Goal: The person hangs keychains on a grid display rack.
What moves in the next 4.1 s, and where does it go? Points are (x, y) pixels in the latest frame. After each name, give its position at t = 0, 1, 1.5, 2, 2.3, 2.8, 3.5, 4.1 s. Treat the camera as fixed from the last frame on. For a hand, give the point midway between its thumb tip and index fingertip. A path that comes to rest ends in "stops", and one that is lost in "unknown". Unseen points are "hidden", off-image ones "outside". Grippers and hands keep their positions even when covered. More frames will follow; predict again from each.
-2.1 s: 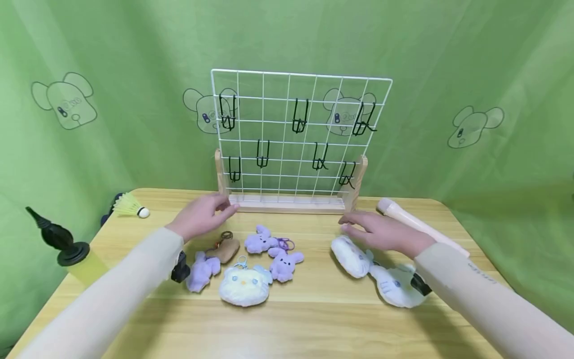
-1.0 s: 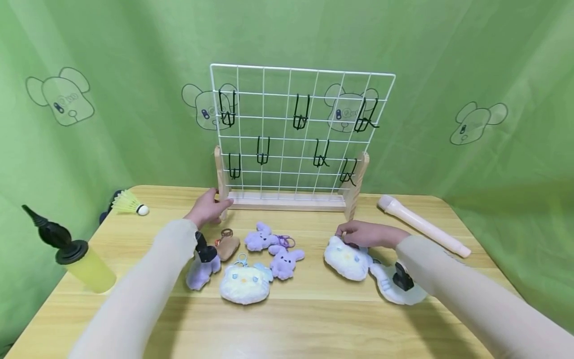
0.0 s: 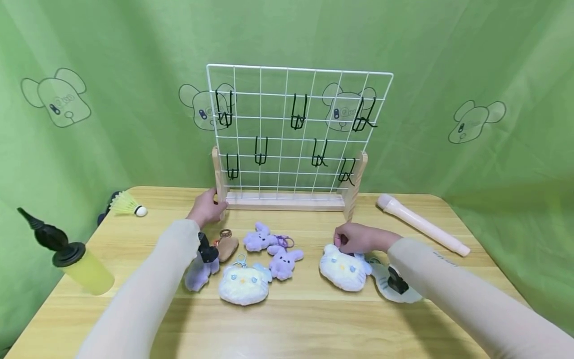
white plush cat keychain: (343, 268) (340, 266) (314, 242) (286, 208) (260, 186) (228, 164) (221, 154) (225, 156)
right hand: (352, 248) (345, 232) (334, 214) (307, 172) (281, 147) (248, 122) (239, 118) (244, 121)

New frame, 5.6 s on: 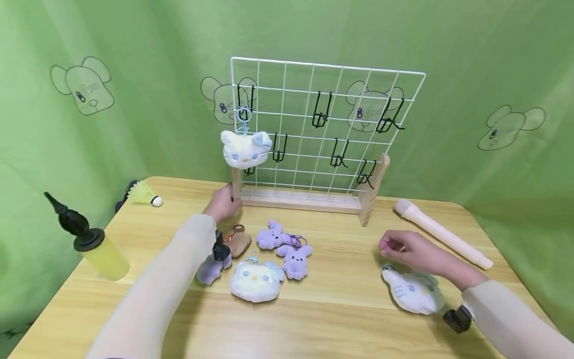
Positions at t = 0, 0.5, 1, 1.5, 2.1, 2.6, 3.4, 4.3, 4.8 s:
white plush cat keychain: (413, 292) (413, 293) (414, 294) (416, 293) (399, 280) (370, 243) (325, 165) (315, 155) (317, 153)
right hand: (391, 251) (404, 264) (405, 258) (412, 255) (409, 240) (386, 201) (348, 120) (338, 118) (341, 121)

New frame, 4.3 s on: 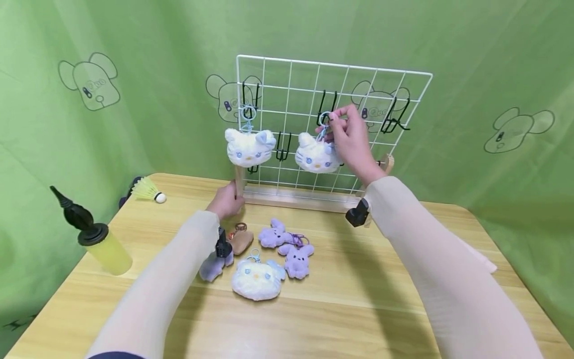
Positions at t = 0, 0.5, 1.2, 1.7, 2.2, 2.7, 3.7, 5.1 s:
white plush cat keychain: (257, 279) (257, 279) (257, 279) (257, 279) (256, 282) (256, 284) (254, 291) (342, 227)
right hand: (342, 118) (346, 120) (363, 132) (280, 230) (264, 258) (267, 261) (271, 254) (366, 187)

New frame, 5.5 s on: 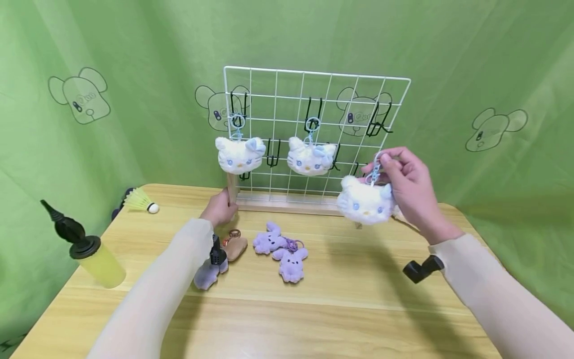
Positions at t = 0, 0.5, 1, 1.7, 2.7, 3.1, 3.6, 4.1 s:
white plush cat keychain: (366, 201) (378, 172) (371, 167) stops
right hand: (390, 158) (407, 130) (395, 128) (398, 130) (328, 191) (308, 234) (304, 244) (306, 244)

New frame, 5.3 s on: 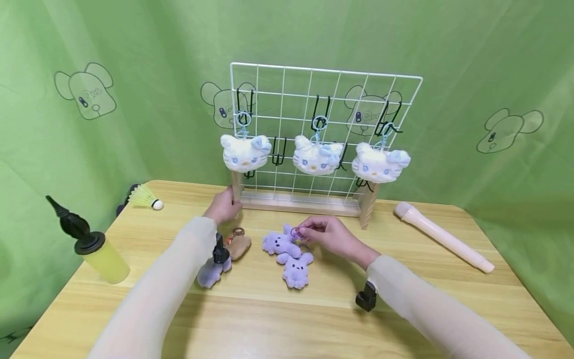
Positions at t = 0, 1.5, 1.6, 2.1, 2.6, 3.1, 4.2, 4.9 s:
purple plush bunny keychain: (279, 242) (283, 210) (284, 209) (278, 195) (274, 189) (274, 188) (277, 182) (277, 182)
right hand: (313, 231) (302, 179) (301, 175) (296, 163) (292, 165) (293, 170) (316, 227) (319, 247)

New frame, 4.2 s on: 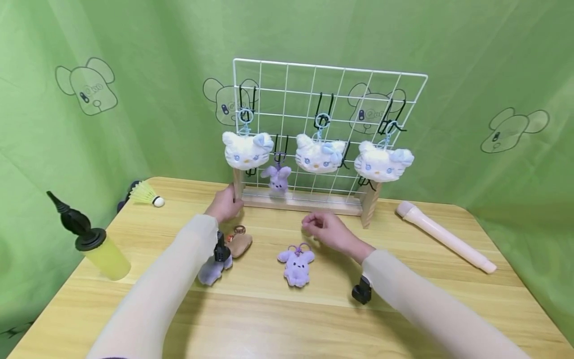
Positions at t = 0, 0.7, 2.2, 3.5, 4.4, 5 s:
purple plush bunny keychain: (297, 268) (297, 268) (303, 259) (342, 208) (331, 199) (334, 196)
right hand: (317, 225) (320, 245) (328, 232) (367, 174) (360, 175) (362, 186)

